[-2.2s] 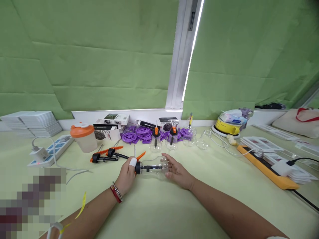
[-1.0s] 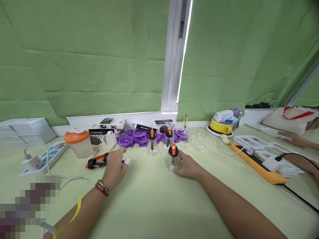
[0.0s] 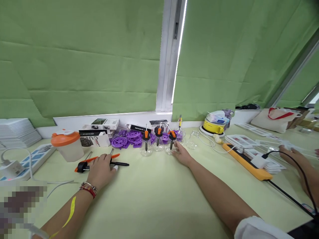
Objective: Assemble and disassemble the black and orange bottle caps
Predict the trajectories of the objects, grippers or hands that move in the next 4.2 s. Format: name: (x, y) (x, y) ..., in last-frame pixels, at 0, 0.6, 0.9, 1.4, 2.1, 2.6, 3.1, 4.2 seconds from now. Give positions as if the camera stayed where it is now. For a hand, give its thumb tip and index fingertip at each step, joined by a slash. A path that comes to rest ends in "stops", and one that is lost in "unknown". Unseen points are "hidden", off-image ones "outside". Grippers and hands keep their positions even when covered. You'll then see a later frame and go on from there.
black and orange spout cap: (113, 163) (117, 165) (116, 165) (122, 165) (125, 167) (128, 165) stops
clear glass bottle: (180, 137) (180, 137) (181, 138) (188, 137) (159, 160) (145, 165) (147, 167) (147, 168)
left hand: (115, 165)/(113, 156) (121, 168)/(118, 157) (116, 173)/(121, 158) (125, 171)/(126, 160) (128, 176)/(128, 163) (132, 173)/(133, 159) (135, 172)/(135, 159) (135, 172)/(133, 163)
right hand: (172, 151)/(172, 143) (177, 143)/(183, 140) (178, 145)/(187, 138) (181, 141)/(194, 137) (171, 169)/(163, 151) (157, 173)/(150, 156) (157, 175)/(151, 157) (157, 164)/(154, 156)

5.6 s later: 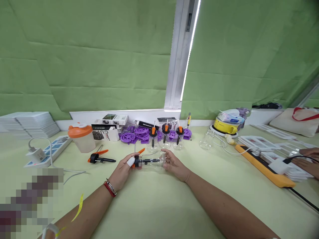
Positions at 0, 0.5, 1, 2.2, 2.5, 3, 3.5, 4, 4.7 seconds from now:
left hand: (136, 158)/(139, 153) (134, 155)/(137, 162) (135, 156)/(138, 163) (132, 155)/(133, 164) (132, 155)/(133, 165) (134, 155)/(134, 164) (134, 155)/(134, 164) (134, 156)/(137, 163) (133, 155)/(134, 165)
right hand: (164, 165)/(162, 150) (162, 175)/(160, 154) (163, 165)/(159, 161) (162, 168)/(159, 151) (161, 165)/(158, 158) (160, 174)/(158, 154) (161, 170)/(158, 154) (162, 160)/(160, 168) (161, 164)/(160, 166)

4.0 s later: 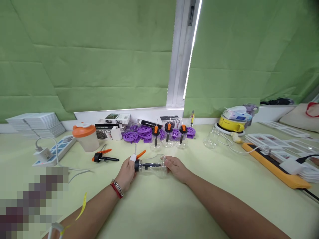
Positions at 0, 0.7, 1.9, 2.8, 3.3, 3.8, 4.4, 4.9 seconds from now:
black and orange spout cap: (138, 165) (137, 165) (138, 166) (137, 164) (138, 165) (137, 164) (184, 135) (203, 130)
clear glass bottle: (156, 165) (155, 166) (156, 167) (155, 162) (155, 163) (155, 162) (181, 146) (199, 142)
black and orange spout cap: (99, 157) (99, 157) (99, 157) (99, 157) (99, 157) (99, 157) (99, 157) (110, 156)
left hand: (137, 155)/(140, 162) (136, 154)/(137, 164) (137, 154)/(137, 163) (136, 154)/(136, 163) (134, 155)/(135, 162) (136, 154)/(136, 162) (125, 152)/(121, 145) (113, 153)/(107, 148)
right hand: (165, 160)/(163, 167) (164, 163)/(163, 165) (165, 159)/(164, 165) (162, 170)/(161, 151) (162, 168)/(161, 153) (163, 168)/(163, 148) (178, 152)/(185, 137) (192, 145)/(199, 136)

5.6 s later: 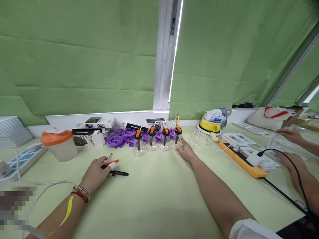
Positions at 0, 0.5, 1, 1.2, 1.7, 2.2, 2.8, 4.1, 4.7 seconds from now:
black and orange spout cap: (109, 169) (108, 171) (111, 168) (113, 166) (113, 166) (123, 168) (124, 167) (125, 169) (123, 170)
clear glass bottle: (194, 139) (193, 139) (198, 134) (168, 143) (145, 163) (140, 167) stops
left hand: (113, 163)/(108, 159) (109, 178)/(116, 163) (114, 173)/(117, 163) (118, 172)/(119, 161) (119, 171)/(118, 160) (130, 175)/(131, 163) (131, 173)/(132, 161) (130, 175)/(132, 165) (130, 177)/(132, 165)
right hand: (177, 147)/(180, 138) (186, 144)/(199, 138) (190, 139)/(205, 133) (172, 148)/(177, 136) (160, 169)/(150, 153) (155, 174)/(144, 158) (155, 176)/(145, 158) (153, 180)/(148, 158) (152, 181)/(146, 161)

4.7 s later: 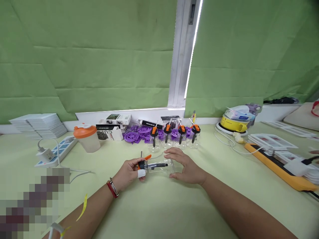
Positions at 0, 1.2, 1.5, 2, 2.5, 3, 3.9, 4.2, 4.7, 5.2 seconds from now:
right hand: (170, 178)/(164, 158) (170, 164)/(166, 153) (171, 155)/(168, 165) (170, 161)/(166, 161) (169, 165)/(165, 157) (169, 166)/(166, 152) (169, 167)/(164, 153) (169, 162)/(164, 153) stops

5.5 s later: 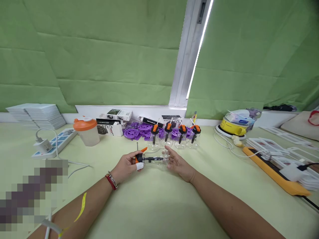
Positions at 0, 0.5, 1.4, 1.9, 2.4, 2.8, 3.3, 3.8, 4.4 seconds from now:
right hand: (168, 165)/(166, 146) (167, 164)/(165, 147) (168, 161)/(166, 147) (168, 161)/(165, 148) (168, 161)/(164, 149) (167, 164)/(164, 148) (167, 162)/(164, 149) (168, 158)/(163, 152) (168, 157)/(162, 154)

